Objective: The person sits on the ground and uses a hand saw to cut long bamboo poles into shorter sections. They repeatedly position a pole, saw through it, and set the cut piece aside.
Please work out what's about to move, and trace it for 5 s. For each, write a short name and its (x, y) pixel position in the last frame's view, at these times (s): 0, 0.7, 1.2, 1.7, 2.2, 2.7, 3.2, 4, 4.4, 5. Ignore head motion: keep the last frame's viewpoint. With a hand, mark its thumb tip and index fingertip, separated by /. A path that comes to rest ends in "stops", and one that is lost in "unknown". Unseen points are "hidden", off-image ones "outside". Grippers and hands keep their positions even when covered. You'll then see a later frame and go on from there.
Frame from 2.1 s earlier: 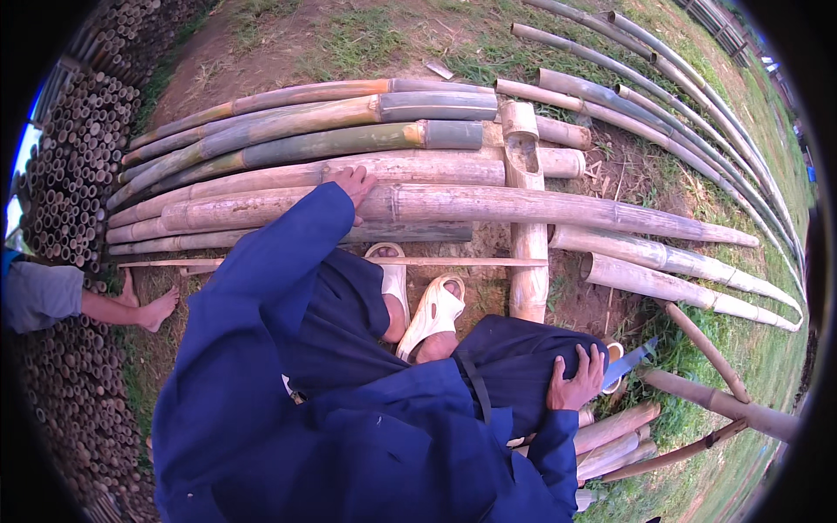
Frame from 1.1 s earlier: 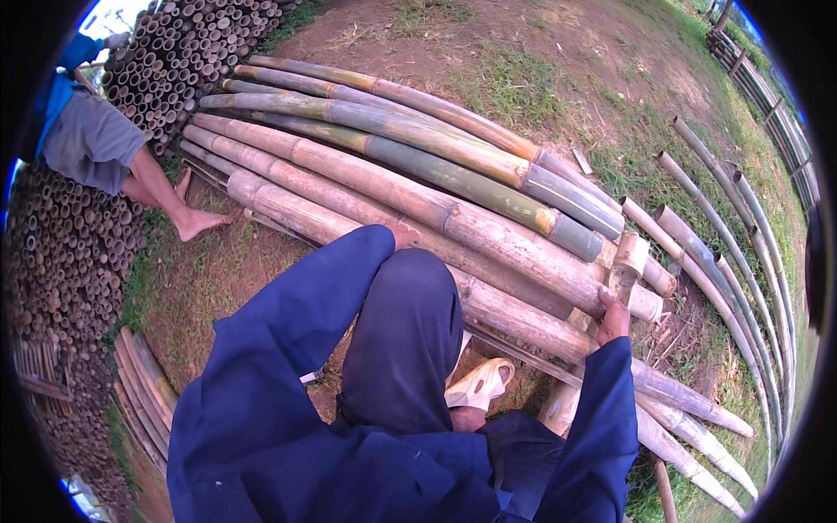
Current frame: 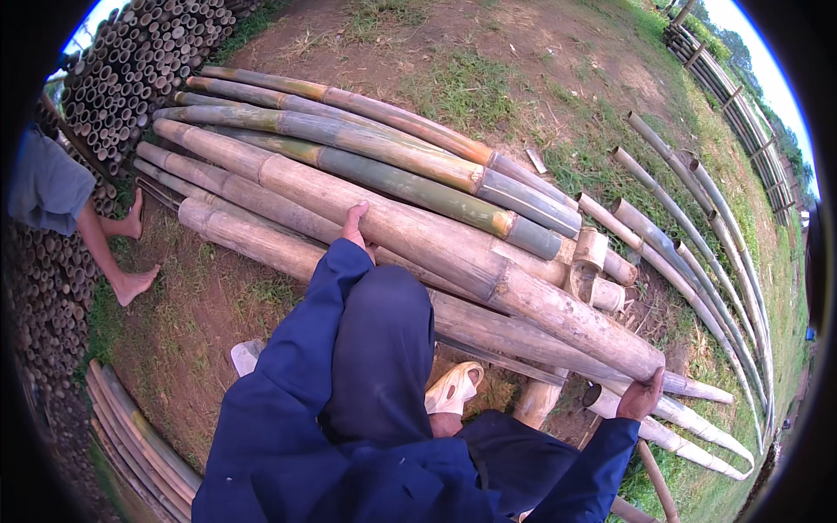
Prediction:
thick tan bamboo pole: (429, 242) (448, 154) (460, 146) (460, 146) (460, 146) (456, 140) (434, 128) stops
long bamboo pole with brown streak: (464, 323) (464, 323) (477, 325) (480, 288) (494, 267) (468, 272) (448, 257) (446, 292) (442, 291) (427, 268)
left hand: (361, 202)/(362, 202) (386, 205)/(372, 162) (351, 277)/(364, 245) (357, 260)/(378, 226) (293, 215)/(312, 178) (303, 224)/(318, 188) (308, 221)/(323, 186) (348, 248)/(349, 206) (353, 264)/(360, 231) (372, 270)/(389, 232)
right hand: (661, 372)/(659, 362) (634, 242)/(630, 246) (571, 300)/(579, 270) (559, 358)/(580, 310) (589, 310)/(614, 288) (614, 226)/(621, 226) (561, 339)/(571, 298) (487, 250)/(505, 209) (548, 374)/(573, 331) (569, 367)/(582, 329)

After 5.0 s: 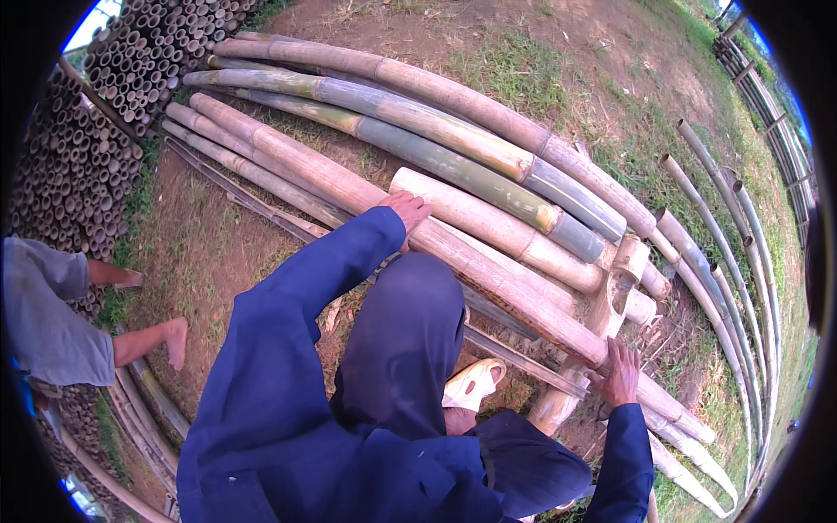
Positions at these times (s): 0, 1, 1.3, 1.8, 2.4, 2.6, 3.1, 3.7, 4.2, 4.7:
long bamboo pole with brown streak: (464, 258) (454, 236) (578, 336) stops
thin split bamboo measuring strip: (314, 237) (347, 261) (339, 261) (354, 218) (370, 184) (377, 169) (445, 218) (459, 226) (463, 227) (454, 227)
hand saw with orange handle: hidden hidden hidden hidden hidden hidden (597, 501) (597, 501) (553, 506) (544, 497)
left hand: (402, 250)/(424, 212) (327, 236)/(291, 231) (348, 241)/(353, 252) (313, 167)/(331, 173) (333, 148)/(330, 151) (331, 135)/(321, 139) (450, 207)/(453, 177) (512, 307)/(526, 257) (521, 310)/(545, 258) (527, 311)/(555, 267)
right hand: (591, 377)/(610, 339) (500, 281)/(515, 247) (503, 353)/(517, 337) (522, 348)/(534, 319) (541, 314)/(545, 283) (552, 294)/(556, 260) (529, 286)/(538, 266) (546, 299)/(557, 277) (522, 496)/(530, 496) (493, 487)/(508, 486)

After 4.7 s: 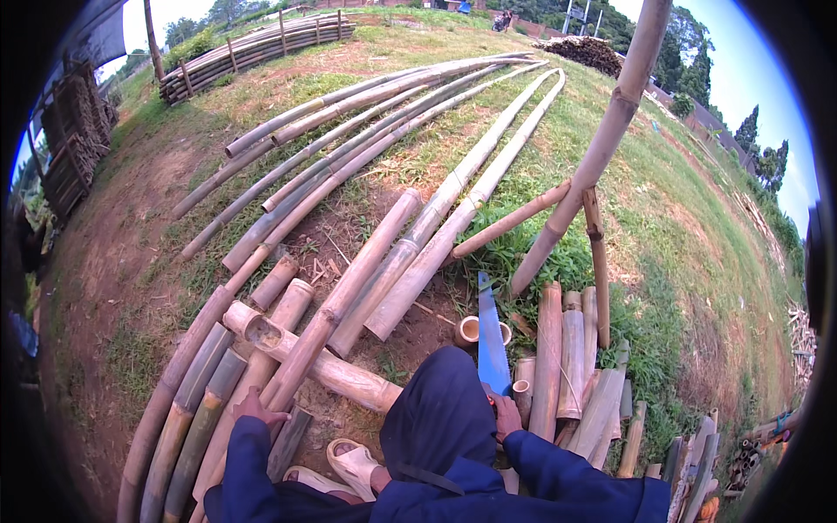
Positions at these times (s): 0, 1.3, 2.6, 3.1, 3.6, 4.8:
hand saw with orange handle: (494, 363) (536, 353) (336, 434) (296, 403) (305, 404) (292, 399)
left hand: (290, 420)/(258, 391) (288, 411)/(263, 391) (292, 414)/(270, 402) (290, 413)/(268, 400) (291, 412)/(270, 401) (288, 401)/(267, 389)
right hand: (492, 414)/(490, 398) (543, 404)/(548, 393) (369, 465)/(362, 450) (327, 435)/(333, 429) (339, 434)/(343, 430) (339, 425)/(340, 420)

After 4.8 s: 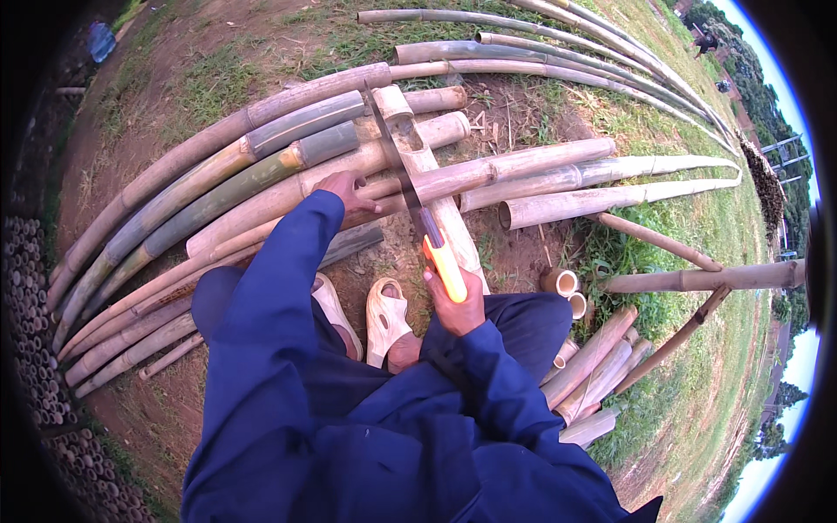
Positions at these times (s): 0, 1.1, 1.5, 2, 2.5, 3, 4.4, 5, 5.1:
long bamboo pole with brown streak: (360, 209) (346, 205) stops
thin split bamboo measuring strip: (238, 243) (239, 206) stops
hand saw with orange handle: (424, 220) (426, 227) (438, 233) (430, 239) (423, 240) (431, 243) (433, 255) (456, 306) (473, 337)
right hand: (427, 274)/(428, 270) (431, 291)/(436, 291) (438, 300)/(440, 299) (433, 305)/(437, 304) (432, 304)/(439, 305) (437, 308)/(441, 299) (440, 322)/(444, 312) (462, 361)/(464, 347) (470, 375)/(473, 357)

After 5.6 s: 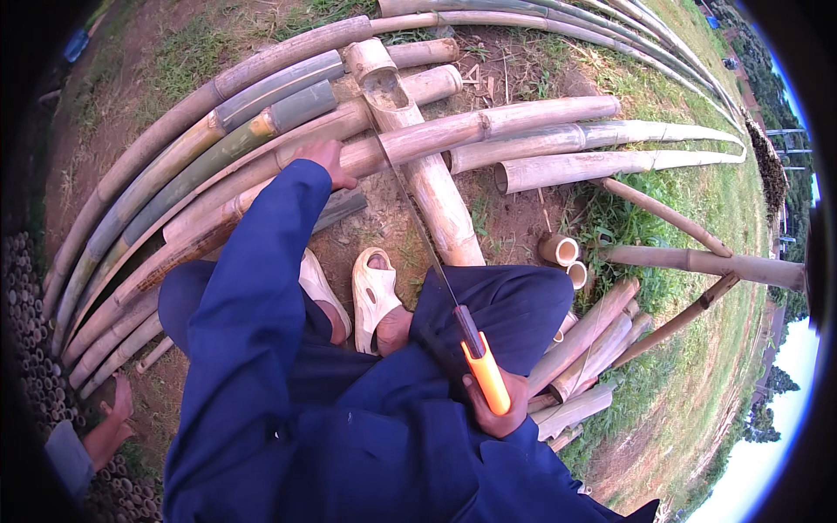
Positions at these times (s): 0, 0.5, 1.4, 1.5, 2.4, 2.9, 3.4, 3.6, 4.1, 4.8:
hand saw with orange handle: (463, 318) (432, 249) (426, 227) (453, 287) (471, 320) (450, 279) (433, 235) (434, 232) (425, 227) (466, 299)
left hand: (350, 184)/(334, 155) (355, 181)/(338, 149) (348, 186)/(340, 156) (346, 189)/(336, 158) (346, 188)/(334, 156) (350, 184)/(338, 151) (347, 181)/(335, 150) (351, 175)/(345, 141) (350, 167)/(342, 138) (347, 172)/(338, 142)
right hand: (463, 367)/(465, 349) (436, 312)/(440, 302) (435, 299)/(438, 289) (459, 347)/(462, 325) (471, 369)/(472, 343) (457, 338)/(459, 321) (443, 303)/(445, 293) (442, 294)/(445, 285) (434, 304)/(438, 292) (468, 353)/(470, 332)

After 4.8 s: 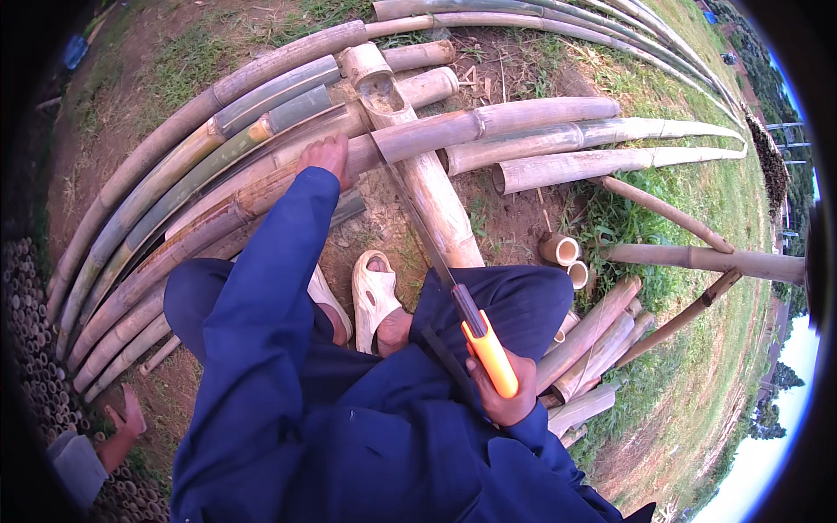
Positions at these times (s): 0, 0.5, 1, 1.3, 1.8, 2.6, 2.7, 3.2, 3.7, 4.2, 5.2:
hand saw with orange handle: (463, 301) (435, 250) (423, 225) (451, 262) (441, 260) (428, 244) (457, 304) (446, 282) (412, 229) (431, 246) (442, 281)
right hand: (465, 354)/(467, 334) (443, 314)/(445, 302) (435, 304)/(439, 293) (459, 325)/(461, 311) (450, 333)/(453, 319) (435, 312)/(438, 297) (459, 358)/(460, 333) (450, 338)/(452, 326) (424, 295)/(429, 281) (439, 315)/(445, 301) (447, 341)/(450, 321)

